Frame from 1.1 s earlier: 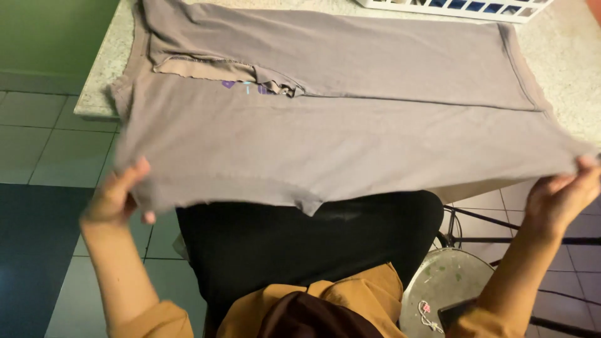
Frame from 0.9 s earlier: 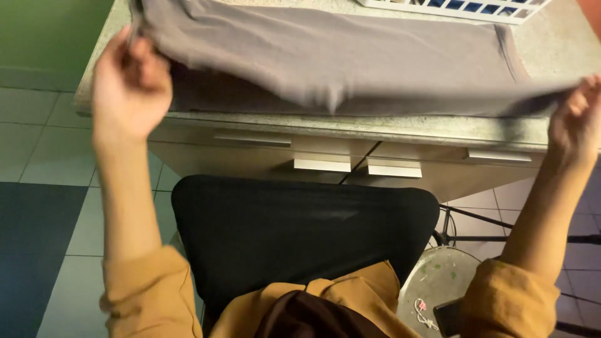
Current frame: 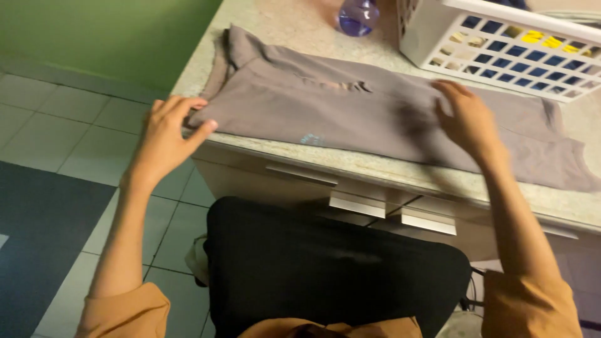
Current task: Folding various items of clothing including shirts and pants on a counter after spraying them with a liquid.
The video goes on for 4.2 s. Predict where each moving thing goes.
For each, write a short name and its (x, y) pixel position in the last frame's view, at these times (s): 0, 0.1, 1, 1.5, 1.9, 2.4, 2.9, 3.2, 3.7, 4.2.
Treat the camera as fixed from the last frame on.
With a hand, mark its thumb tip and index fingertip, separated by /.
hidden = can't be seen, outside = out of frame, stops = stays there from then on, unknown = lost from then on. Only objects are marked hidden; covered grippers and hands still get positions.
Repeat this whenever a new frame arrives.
grey shirt: (376, 113) (370, 116) (381, 110) (424, 118) (442, 124) (441, 124) (367, 106) (381, 108) (387, 103) (381, 103)
left hand: (211, 122)/(206, 105) (210, 133)/(204, 105) (217, 106)/(199, 110) (409, 114)/(409, 86) (373, 152)/(381, 120) (315, 148)/(319, 121) (300, 122)/(255, 94) (315, 136)/(340, 113) (324, 100)/(322, 71) (321, 54)/(300, 46)
right hand: (438, 105)/(430, 86) (370, 92)/(367, 77) (225, 48)/(246, 46) (407, 56)/(398, 66) (414, 82)/(415, 66) (321, 80)/(325, 67) (302, 7)/(299, 18) (377, 78)/(372, 83) (353, 105)/(350, 79) (317, 150)/(328, 111)

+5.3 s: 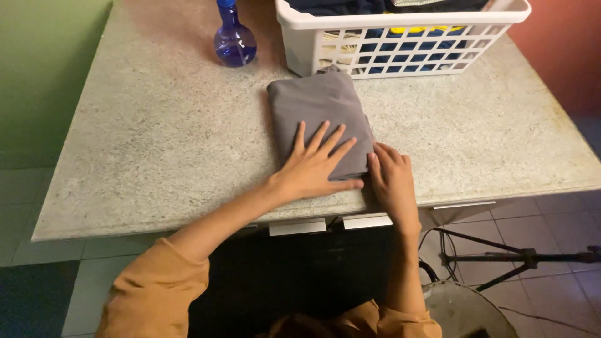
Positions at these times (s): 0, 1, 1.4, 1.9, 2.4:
grey shirt: (319, 124) (296, 166) (343, 201) (378, 176) hidden
left hand: (358, 187)/(355, 138) (316, 213)/(341, 198) (364, 261)/(390, 243) (209, 66)/(205, 64) (197, 84)/(187, 74)
right hand: (372, 155)/(374, 141) (348, 199)/(362, 171) (401, 239)/(380, 233) (441, 158)/(432, 149) unknown

